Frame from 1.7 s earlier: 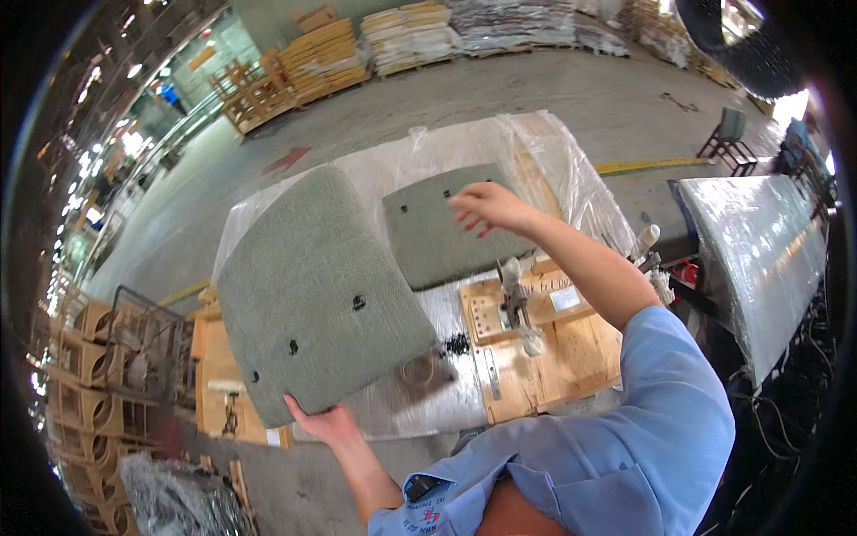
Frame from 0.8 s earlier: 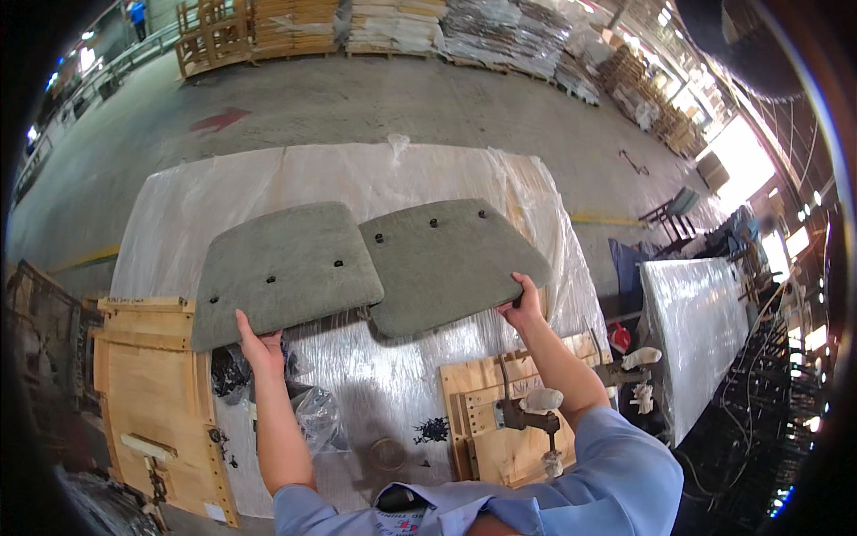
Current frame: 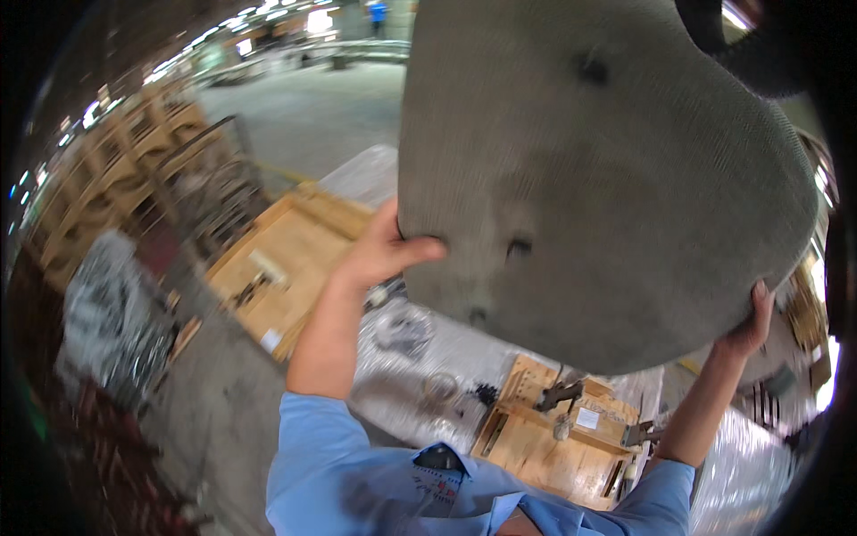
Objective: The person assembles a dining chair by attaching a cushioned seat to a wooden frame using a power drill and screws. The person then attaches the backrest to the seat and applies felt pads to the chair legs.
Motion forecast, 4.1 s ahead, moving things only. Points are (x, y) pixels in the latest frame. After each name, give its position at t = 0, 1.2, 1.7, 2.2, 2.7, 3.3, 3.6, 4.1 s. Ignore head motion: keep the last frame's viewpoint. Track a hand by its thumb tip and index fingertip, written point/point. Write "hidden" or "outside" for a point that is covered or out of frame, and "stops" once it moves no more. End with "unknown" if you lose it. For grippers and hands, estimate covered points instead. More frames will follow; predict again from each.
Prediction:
gray-green cushioned chair pad with three clips: (596, 181) (492, 531) (549, 499) (563, 507) (577, 461) (569, 480) stops
left hand: (434, 256)/(426, 196) outside (539, 527)/(545, 528) (463, 525)/outside (484, 464)/(481, 474) (491, 450)/(476, 469) (496, 450)/(478, 468) outside
right hand: (758, 290)/(752, 261) (490, 454)/(505, 436) outside/(600, 535) outside (596, 499)/(589, 500) outside outside outside

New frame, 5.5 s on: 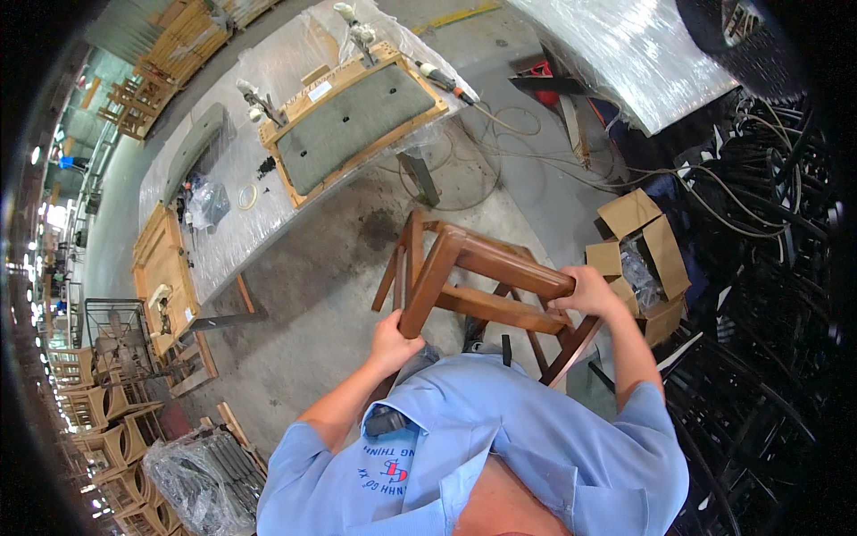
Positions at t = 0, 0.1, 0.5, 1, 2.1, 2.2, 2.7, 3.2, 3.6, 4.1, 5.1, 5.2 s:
brown wooden chair frame: (482, 295) (479, 298) (445, 269) (363, 163) (360, 133) (360, 134) (359, 142) (351, 150) (345, 145) (348, 149) (355, 157) (355, 157)
metal toggle clamp with white wrapped handle: (261, 105) (261, 105) (261, 105) (261, 105) (261, 105) (261, 105) (261, 105) (261, 105) (261, 105) (261, 105) (307, 132) (308, 132)
left hand: (422, 338)/(412, 325) (412, 341)/(401, 328) (374, 307)/(366, 303) (278, 216)/(296, 233) (281, 196)/(298, 216) (282, 196)/(298, 216) (289, 191)/(302, 218) (293, 164)/(309, 188) (304, 180)/(316, 201) (299, 175)/(315, 196) (306, 170)/(322, 187) (306, 170)/(322, 185)
right hand: (557, 306)/(563, 278) (569, 300)/(593, 277) (527, 299)/(526, 283) (460, 123)/(459, 132) (441, 95)/(441, 107) (441, 97)/(440, 108) (442, 99)/(445, 108) (317, 115)/(321, 95) (322, 130)/(325, 105) (320, 128)/(322, 103) (260, 101)/(279, 100) (261, 102)/(278, 101)

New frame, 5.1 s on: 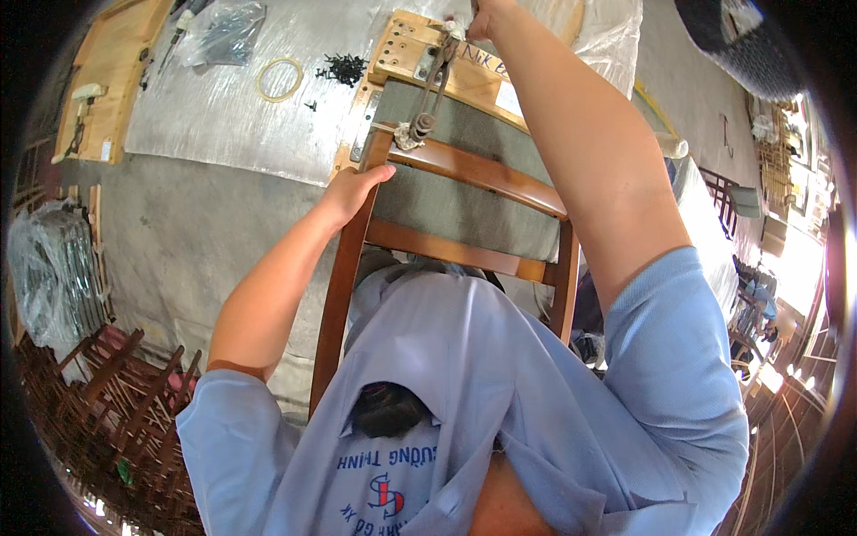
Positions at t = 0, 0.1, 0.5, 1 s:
metal toggle clamp with white wrapped handle: (438, 74) (438, 77) (431, 70) (421, 62)
right hand: outside/(466, 0) outside/(466, 2) outside (560, 238)/(565, 242)

